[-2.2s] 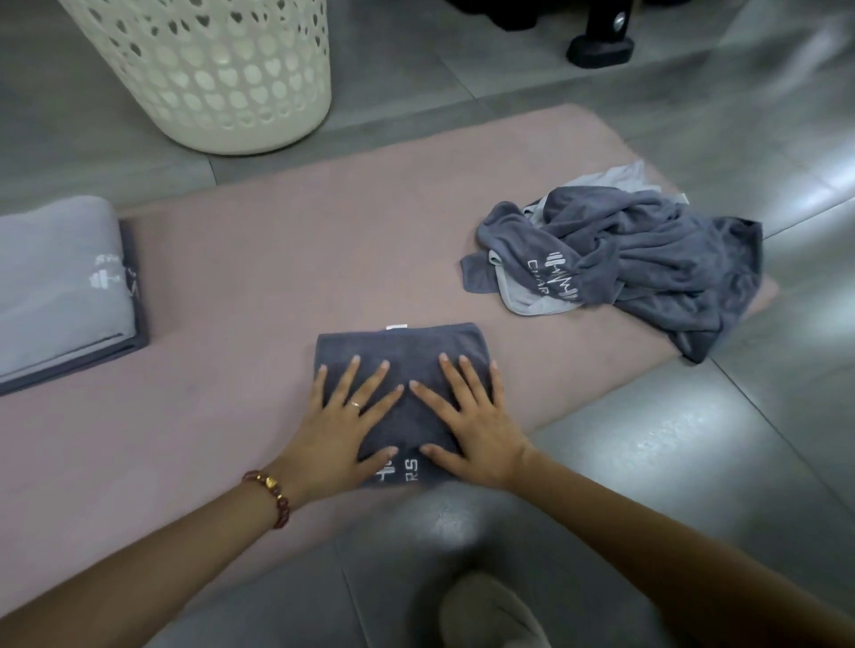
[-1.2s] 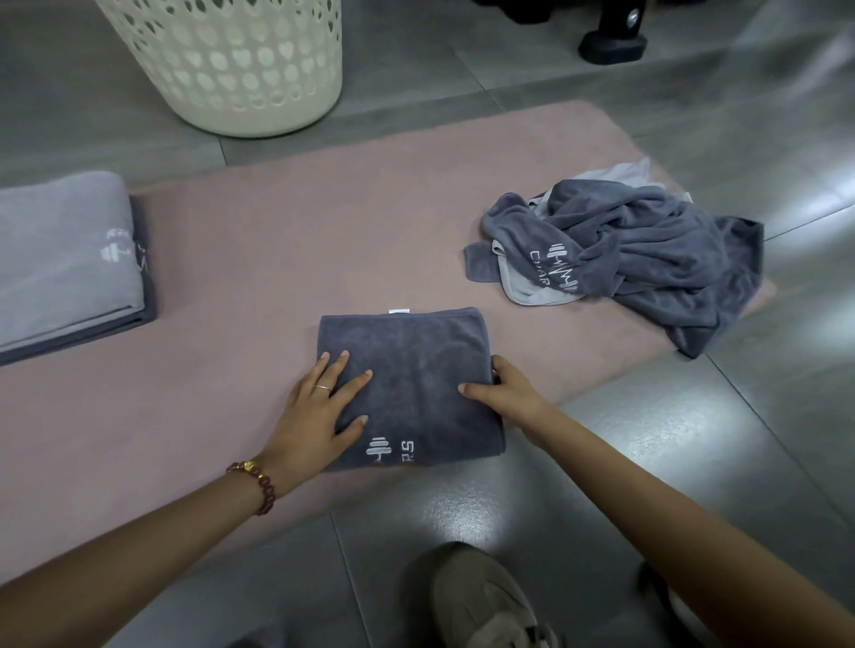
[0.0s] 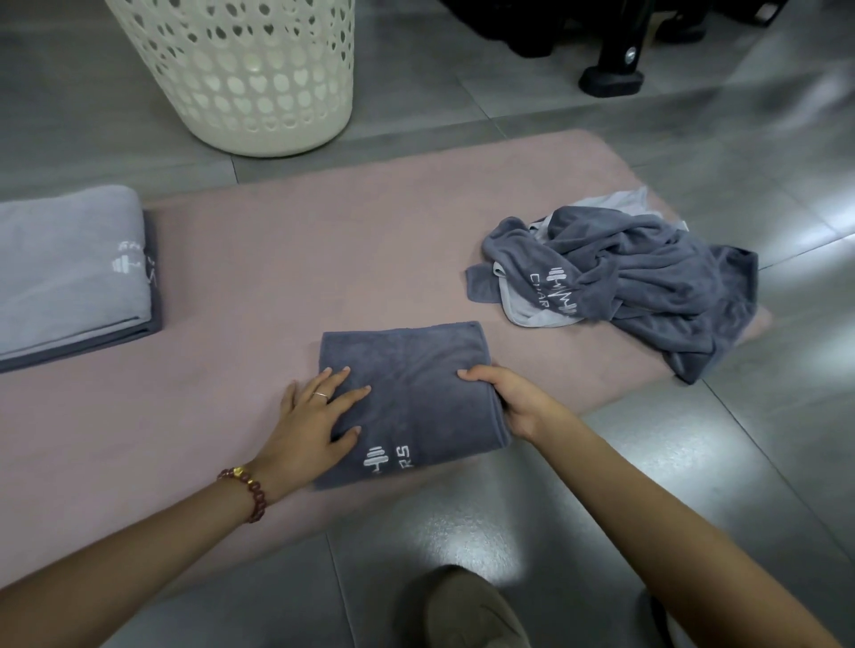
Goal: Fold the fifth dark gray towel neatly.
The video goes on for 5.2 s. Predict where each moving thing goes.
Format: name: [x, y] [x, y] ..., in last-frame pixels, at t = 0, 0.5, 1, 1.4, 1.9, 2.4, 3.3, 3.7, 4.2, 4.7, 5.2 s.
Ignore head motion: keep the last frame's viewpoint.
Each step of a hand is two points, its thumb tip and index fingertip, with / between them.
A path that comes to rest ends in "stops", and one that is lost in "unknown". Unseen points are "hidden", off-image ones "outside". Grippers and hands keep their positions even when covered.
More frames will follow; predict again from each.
dark gray towel with white logo: [409, 399] [400, 279] [401, 377] [400, 379] [396, 376] [136, 157] [79, 249] [100, 255] [59, 240] [85, 270] [71, 266]
left hand: [361, 426]/[364, 384] [264, 303]/[334, 308] [360, 409]/[321, 346] [342, 306]/[342, 304] [324, 315]/[325, 300] outside outside [22, 258]/outside outside outside outside
right hand: [450, 377]/[443, 367] [408, 343]/[356, 300] [429, 344]/[445, 312] [435, 311]/[448, 302] [440, 294]/[440, 284] [184, 90]/[169, 63] [116, 238]/[145, 222] [93, 217]/[111, 222] [72, 202]/[86, 182] [101, 228]/[126, 201] [107, 265]/[117, 223]

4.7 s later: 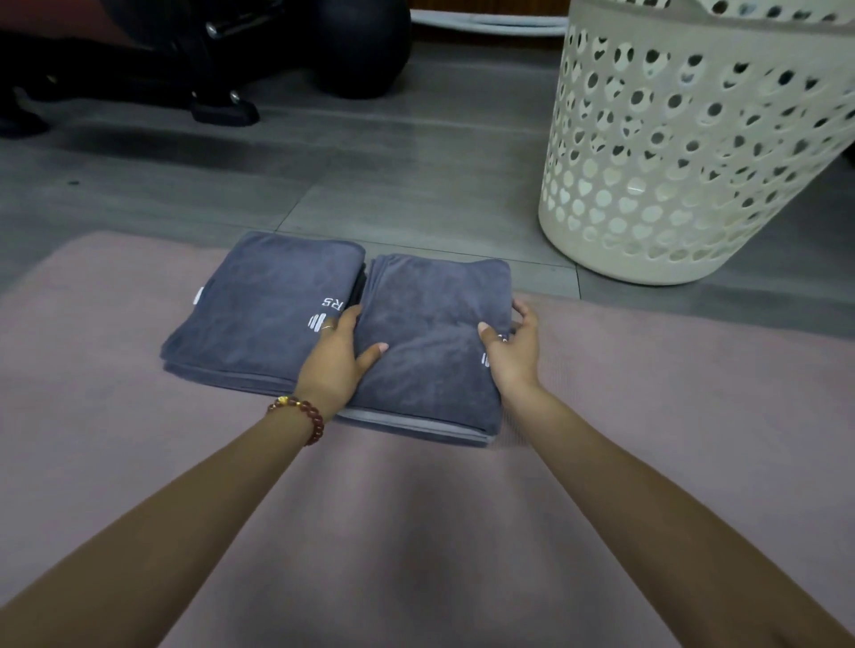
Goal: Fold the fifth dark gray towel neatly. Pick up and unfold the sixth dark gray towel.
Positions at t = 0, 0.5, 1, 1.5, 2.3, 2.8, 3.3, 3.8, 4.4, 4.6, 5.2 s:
dark gray towel with white logo: outside outside outside outside outside outside [731, 547] [757, 556] outside [844, 581] [742, 554]
left hand: [385, 341]/[360, 306] [365, 367]/[346, 322] [571, 466]/[536, 419] outside outside outside outside/[737, 574] [712, 583]/[730, 567] outside outside [765, 459]/[745, 476]
right hand: [484, 324]/[511, 302] [483, 368]/[508, 328] [768, 541]/[722, 482] outside outside outside outside outside outside outside outside

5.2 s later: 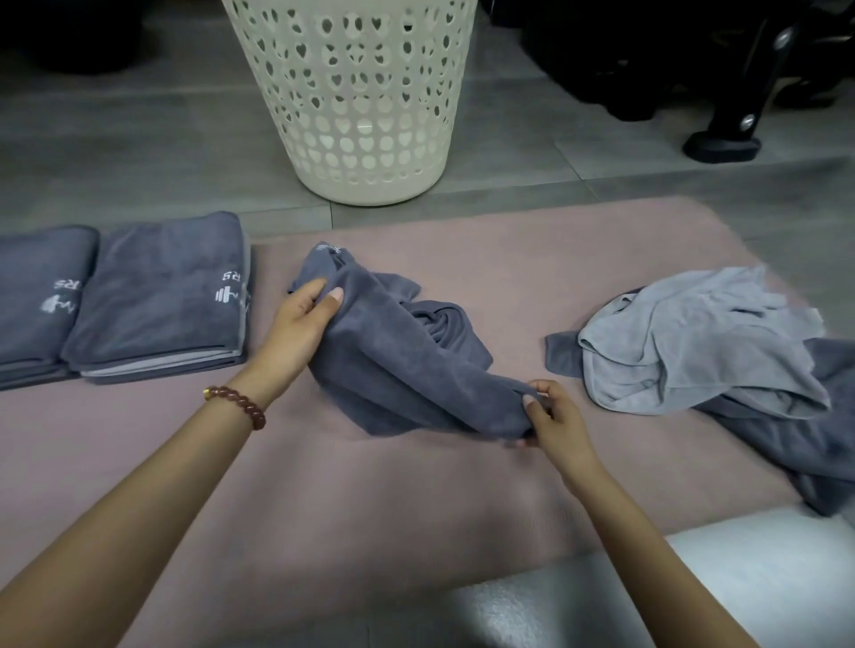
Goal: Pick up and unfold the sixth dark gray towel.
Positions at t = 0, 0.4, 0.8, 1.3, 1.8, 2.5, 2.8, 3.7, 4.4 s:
dark gray towel with white logo: [407, 363] [406, 357] [409, 337] [426, 291] outside hidden hidden hidden hidden
left hand: [339, 289]/[346, 305] [305, 274]/[320, 279] [289, 237]/[306, 253] [245, 182]/[262, 201] unknown
right hand: [526, 397]/[523, 391] [533, 412]/[533, 364] [565, 347]/[564, 337] [583, 272]/[593, 256] outside unknown

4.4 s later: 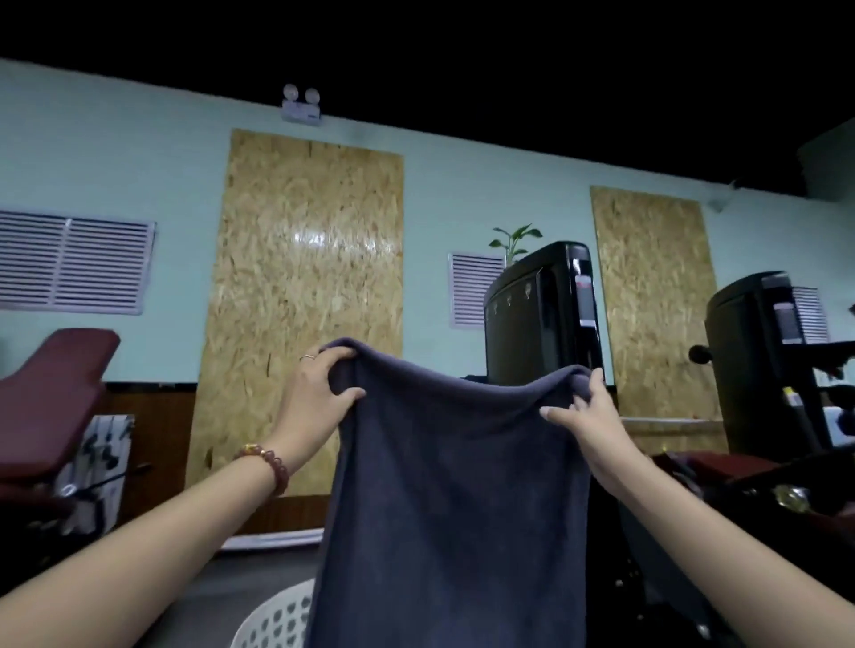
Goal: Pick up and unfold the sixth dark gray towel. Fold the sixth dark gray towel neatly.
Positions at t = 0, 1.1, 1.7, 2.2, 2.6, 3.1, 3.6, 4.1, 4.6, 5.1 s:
dark gray towel with white logo: [457, 521] outside outside outside outside outside outside outside outside outside
left hand: [357, 391]/[354, 353] outside outside outside unknown
right hand: [543, 414]/[594, 368] outside outside outside unknown

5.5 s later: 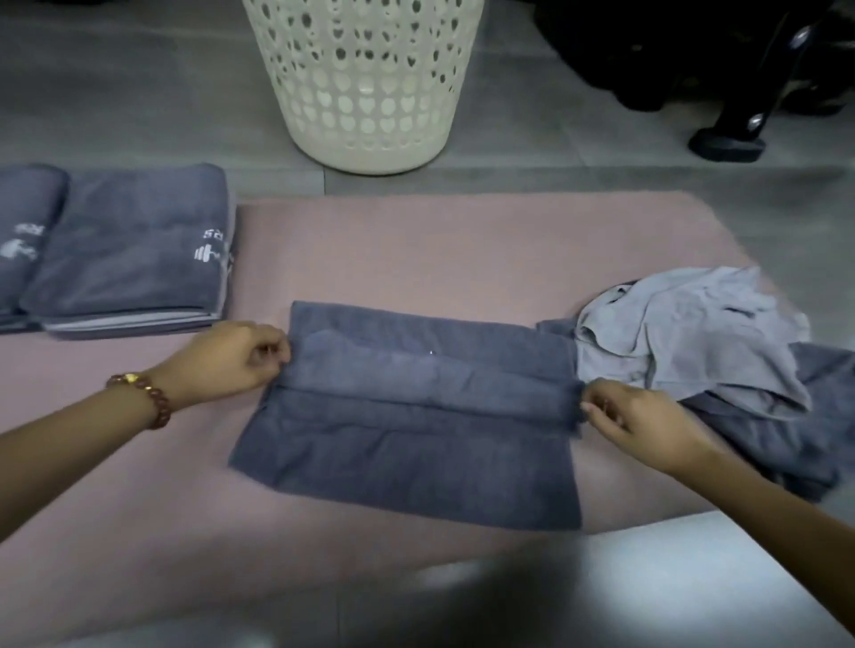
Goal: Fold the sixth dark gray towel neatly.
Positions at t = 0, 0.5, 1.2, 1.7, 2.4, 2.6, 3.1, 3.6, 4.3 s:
dark gray towel with white logo: [421, 421] [421, 420] [422, 409] [425, 410] [421, 407] [420, 409] [430, 325] outside [492, 244]
left hand: [277, 362]/[290, 366] [335, 337]/[343, 321] [291, 400]/[294, 398] [287, 411]/[286, 416] [288, 401]/[293, 398] [288, 377]/[297, 377] [242, 112]/[259, 97] unknown
right hand: [583, 407]/[591, 406] [565, 387]/[566, 378] [571, 427]/[571, 418] [574, 431]/[570, 420] [571, 439]/[560, 420] [574, 439]/[557, 418] [661, 173]/[643, 161] outside outside

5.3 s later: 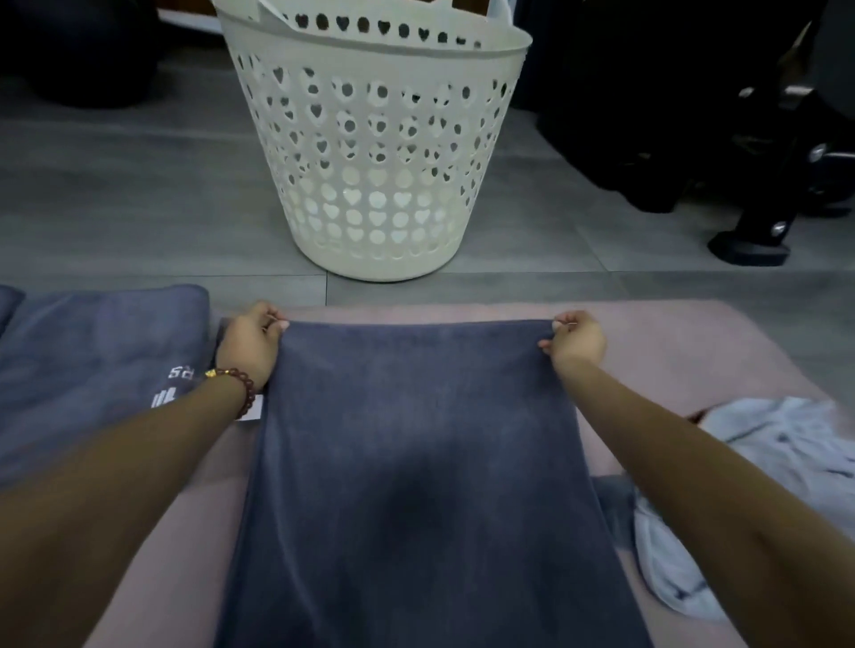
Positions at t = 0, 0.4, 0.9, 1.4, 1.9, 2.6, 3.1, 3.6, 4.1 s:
dark gray towel with white logo: [425, 488] [420, 479] [419, 513] [424, 558] [426, 560] [427, 575] [427, 579] [432, 581] [436, 605]
left hand: [278, 322]/[279, 322] [369, 392]/[369, 362] [310, 405]/[298, 372] [270, 484]/[249, 458] [251, 536]/[240, 509] outside outside outside outside
right hand: [564, 328]/[557, 322] [434, 393]/[427, 355] [456, 446]/[458, 402] [509, 638]/[514, 543] [506, 635]/[501, 538] outside outside outside outside

